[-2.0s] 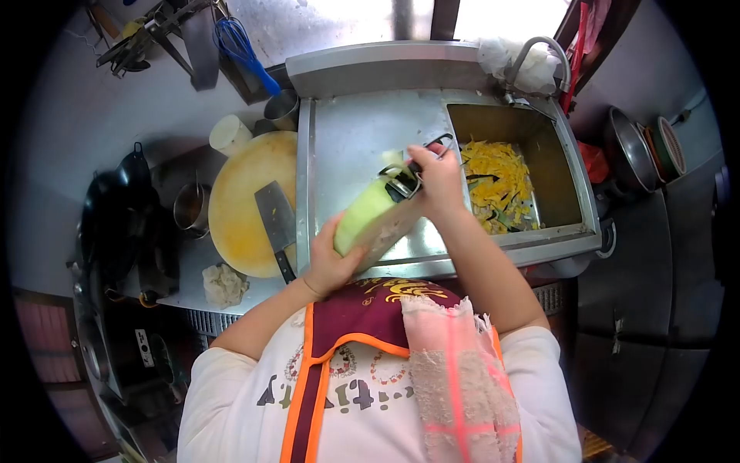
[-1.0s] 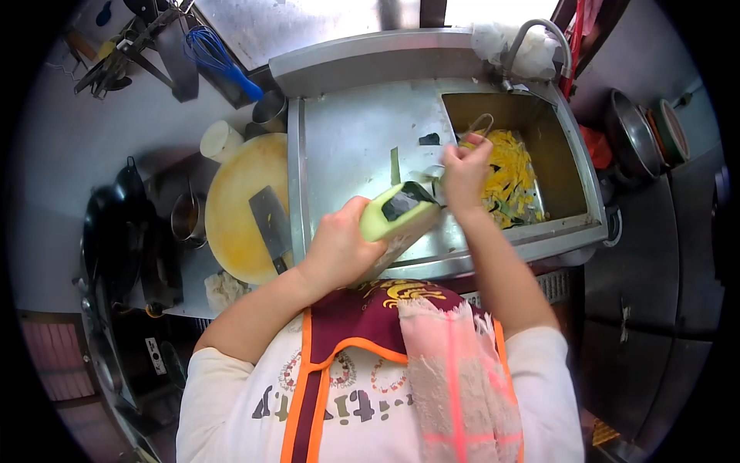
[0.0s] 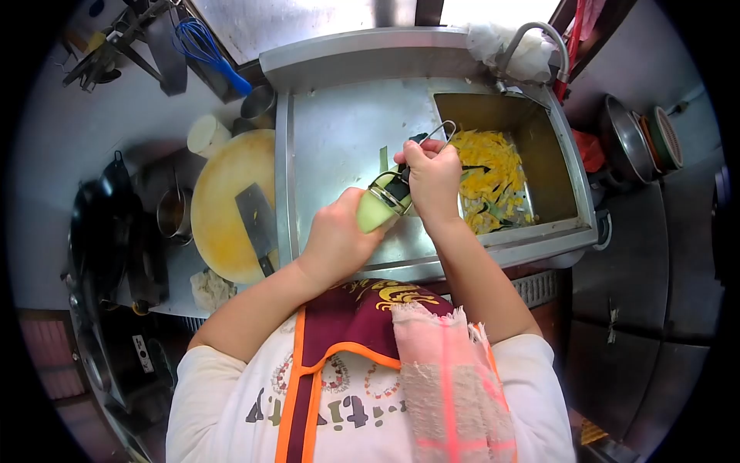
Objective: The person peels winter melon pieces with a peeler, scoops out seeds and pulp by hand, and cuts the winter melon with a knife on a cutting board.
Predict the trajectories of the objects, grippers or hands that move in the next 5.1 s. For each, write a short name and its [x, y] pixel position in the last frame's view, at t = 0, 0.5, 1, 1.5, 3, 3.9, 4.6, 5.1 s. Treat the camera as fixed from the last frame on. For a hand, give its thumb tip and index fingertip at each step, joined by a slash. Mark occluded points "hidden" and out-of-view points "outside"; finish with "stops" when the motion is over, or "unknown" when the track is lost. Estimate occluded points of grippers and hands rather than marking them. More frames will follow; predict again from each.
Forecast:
round winter melon slice: [380, 206] [377, 218] [376, 213] [363, 226] [378, 228] [389, 226] [385, 233] [402, 230]
metal peeler: [410, 171] [442, 185] [408, 177] [438, 189] [396, 191] [424, 201] [406, 212] [434, 197]
left hand: [381, 226]/[370, 198] [362, 249]/[349, 220] [366, 243]/[354, 213] [342, 261]/[324, 234] [383, 255]/[367, 216] [382, 257]/[370, 221] [385, 253]/[371, 220] [388, 255]/[374, 224]
right hand: [410, 143]/[420, 144] [446, 151]/[452, 148] [408, 153]/[419, 151] [448, 160]/[448, 160] [392, 167]/[413, 160] [427, 166]/[442, 159] [410, 181]/[427, 169] [438, 168]/[454, 158]

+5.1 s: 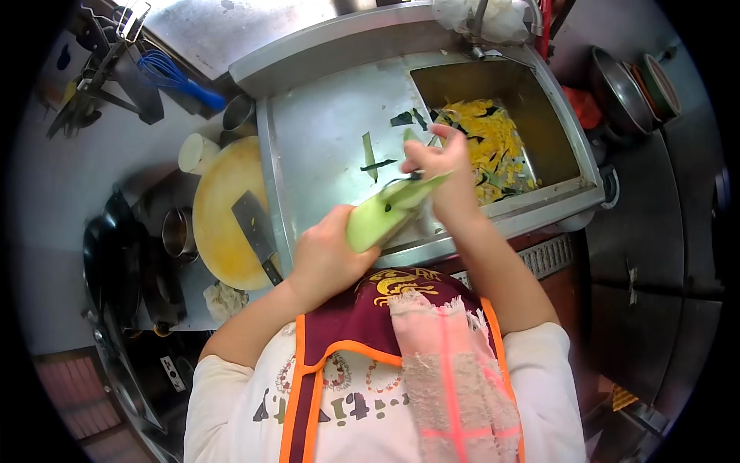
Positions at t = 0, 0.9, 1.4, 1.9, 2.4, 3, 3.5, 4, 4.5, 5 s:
round winter melon slice: [385, 215] [378, 210] [385, 214] [316, 212] [302, 219] [289, 225] [309, 212] [317, 184] [303, 157] [287, 140]
metal peeler: [414, 176] [449, 141] [498, 120] [406, 220] [431, 173] hidden hidden [424, 218] [455, 142] [480, 123]
green melon peel strips: [393, 141] [393, 141] [393, 141] [393, 141] [402, 157] [419, 163] [395, 152] stops
left hand: [374, 243]/[356, 213] [367, 241]/[345, 211] [373, 245]/[352, 213] [272, 219]/[279, 207] [253, 235]/[261, 218] [245, 241]/[251, 223] [265, 220]/[272, 210] [277, 182]/[284, 178] [261, 157]/[268, 156] [201, 141]/[206, 137]
right hand: [411, 145]/[430, 132] [451, 118]/[467, 116] [479, 121]/[499, 122] [405, 234]/[403, 217] [436, 171]/[433, 167] [429, 130]/[425, 117] [451, 178]/[441, 165] [433, 216]/[422, 210] [460, 150]/[452, 139] [481, 132]/[478, 118]

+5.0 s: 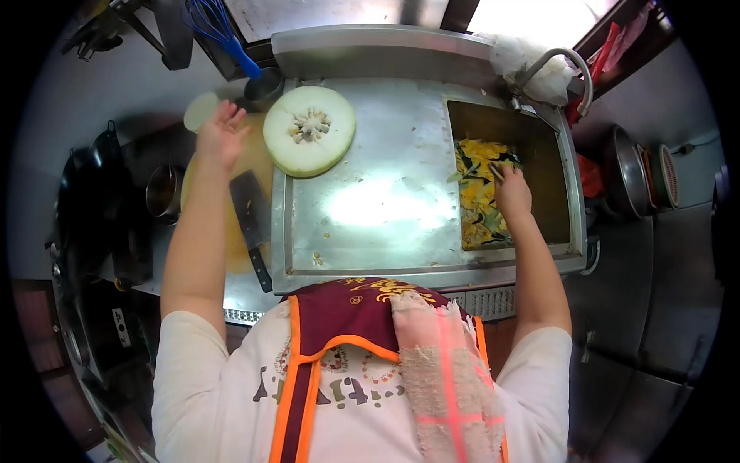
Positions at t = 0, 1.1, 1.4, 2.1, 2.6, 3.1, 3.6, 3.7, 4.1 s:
metal peeler: [497, 171] [354, 192] [338, 182] stops
left hand: [222, 106]/[228, 103] [194, 251]/[195, 245] [186, 264]/[187, 258] [211, 245]/[215, 238] [236, 191]/[237, 183] [288, 134]/[268, 116] [282, 130]/[270, 114] [273, 135]/[261, 117] [208, 206]/[204, 194]
right hand: [498, 182]/[499, 169] [352, 200]/[333, 190] [352, 198]/[338, 180] [330, 146]/[312, 131] [308, 122]/[292, 115] [311, 122]/[294, 116] [315, 118]/[295, 117] [320, 125]/[303, 125] [347, 190]/[335, 182]

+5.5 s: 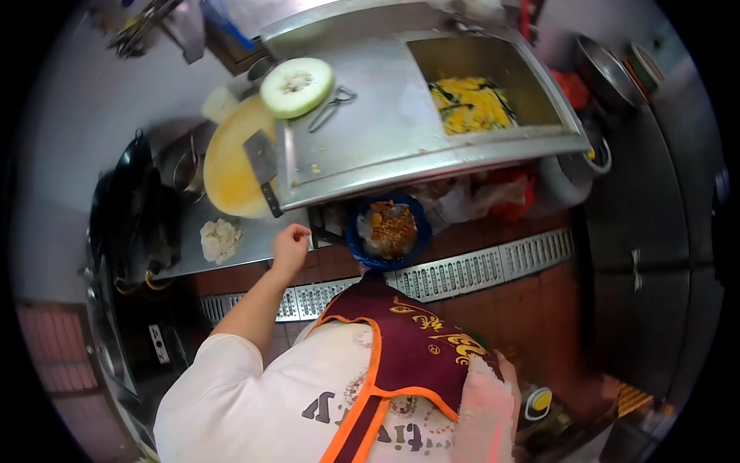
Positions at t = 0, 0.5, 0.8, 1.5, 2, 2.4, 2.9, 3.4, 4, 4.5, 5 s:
large dark green winter melon piece: hidden hidden hidden hidden [472, 362] [472, 362] [460, 365] [458, 363] [472, 345] [483, 360] [490, 409]
green plastic bag: hidden [468, 362] [468, 362] [477, 359] [472, 369] [477, 369] [462, 369] [468, 367] [480, 345] [541, 362] [542, 385]
left hand: [304, 238]/[307, 234] [413, 280]/[427, 278] [456, 288]/[459, 286] [441, 347]/[438, 345] [479, 345]/[492, 340] [465, 363]/[471, 368] [480, 357]/[475, 354] [478, 351]/[471, 353] [485, 332]/[479, 333] [511, 360]/[502, 361] [539, 391]/[533, 392]
right hand: [486, 366]/[495, 351] [460, 396]/[465, 392] [435, 391]/[437, 391] [439, 360]/[433, 355] [495, 392]/[497, 391] [477, 383]/[474, 385] [472, 386]/[467, 387] [466, 385]/[462, 379] [492, 375]/[488, 369] [539, 397]/[534, 385] [509, 420]/[499, 412]

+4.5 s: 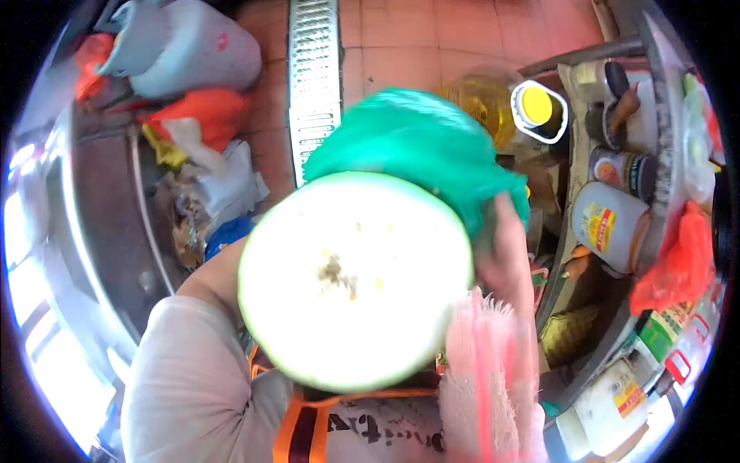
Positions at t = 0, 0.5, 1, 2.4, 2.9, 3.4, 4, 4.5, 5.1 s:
large dark green winter melon piece: [356, 280] [376, 416] outside outside hidden hidden hidden outside outside
green plastic bag: [416, 145] [462, 180] [600, 297] hidden hidden hidden hidden hidden hidden
left hand: [380, 222]/[389, 222] [368, 364]/[396, 329] unknown
right hand: [499, 182]/[468, 173] [501, 295]/[479, 283] [600, 306]/[587, 278] unknown

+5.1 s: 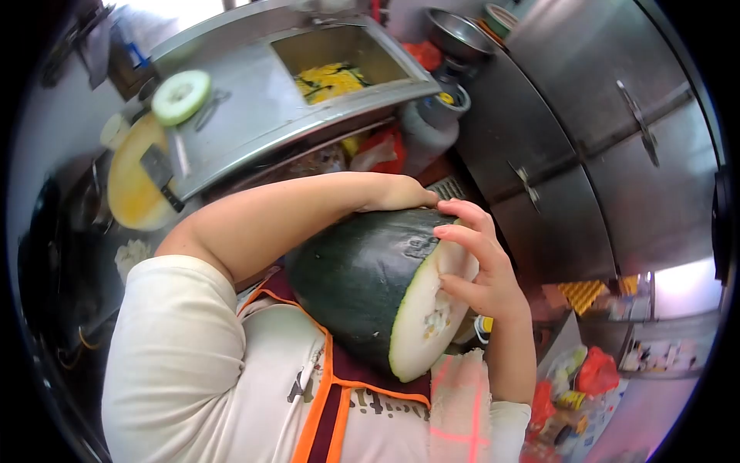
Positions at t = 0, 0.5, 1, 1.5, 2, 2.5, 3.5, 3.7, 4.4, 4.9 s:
round winter melon slice: [182, 97] [182, 97] [182, 97] [182, 97] [182, 97] [182, 97] [170, 96] [165, 91] [136, 92] [136, 92]
metal peeler: [212, 109] [212, 109] [212, 109] [212, 109] [207, 94] [169, 77] [119, 84] stops
large dark green winter melon piece: [382, 289] [199, 220] [138, 214] [117, 209] [118, 205] [102, 189] stops
left hand: [437, 205]/[431, 218] [186, 145]/[196, 166] [102, 190]/[116, 192] [86, 196]/[98, 198] [96, 182]/[105, 189] [107, 196]/[89, 186] [109, 195]/[89, 183] [109, 196]/[89, 183] [108, 193]/[90, 177] [105, 208]/[88, 179]
right hand: [442, 278]/[440, 230] [261, 193]/[251, 199] [165, 168]/[163, 188] [179, 131]/[186, 124] [207, 113]/[219, 106] [186, 89]/[194, 81] [177, 124]/[184, 98] [174, 115]/[181, 91] [167, 179]/[157, 170] [160, 177]/[157, 171]

